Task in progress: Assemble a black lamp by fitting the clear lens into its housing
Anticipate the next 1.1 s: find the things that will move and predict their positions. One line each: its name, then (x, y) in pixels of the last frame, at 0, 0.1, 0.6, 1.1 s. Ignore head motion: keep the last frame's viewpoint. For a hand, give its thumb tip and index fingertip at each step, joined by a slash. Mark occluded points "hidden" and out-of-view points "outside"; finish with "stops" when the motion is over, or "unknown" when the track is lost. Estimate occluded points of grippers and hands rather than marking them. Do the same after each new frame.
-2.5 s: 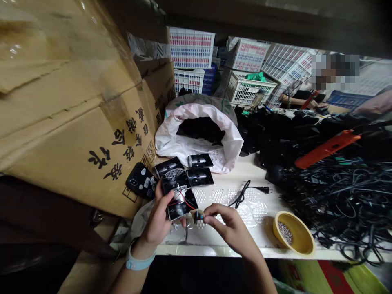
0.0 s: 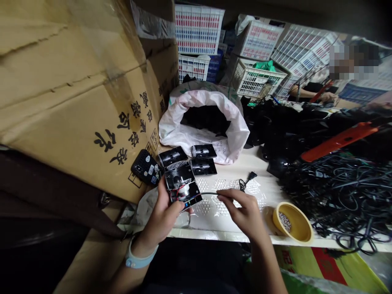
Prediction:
black lamp housing: (183, 185) (182, 184) (176, 172) (177, 172)
left hand: (185, 199)/(174, 175) (185, 197)/(172, 172) (186, 188)/(162, 166) (191, 188)/(159, 165)
right hand: (220, 196)/(216, 196) (219, 192)/(214, 192) (201, 192)/(195, 195) (199, 188)/(198, 189)

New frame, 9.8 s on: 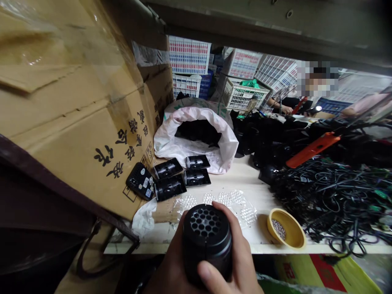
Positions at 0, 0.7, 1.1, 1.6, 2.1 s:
black lamp housing: (207, 243) (224, 269) (205, 246) (208, 235) (179, 186)
right hand: (197, 271)/(219, 210) (242, 212)/(221, 221) (186, 270)/(194, 226) (212, 215)/(203, 200) (195, 214)/(192, 222)

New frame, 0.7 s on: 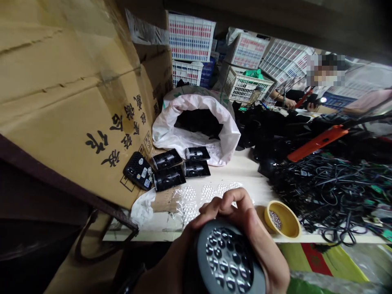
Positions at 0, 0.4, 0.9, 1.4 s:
black lamp housing: (225, 260) (206, 237) (208, 226) (178, 176)
left hand: (220, 251)/(219, 212) (218, 273)/(215, 202) (219, 237)/(217, 199) (171, 165)/(186, 164)
right hand: (248, 204)/(223, 212) (187, 262)/(195, 216) (215, 206)/(204, 191) (195, 204)/(191, 212)

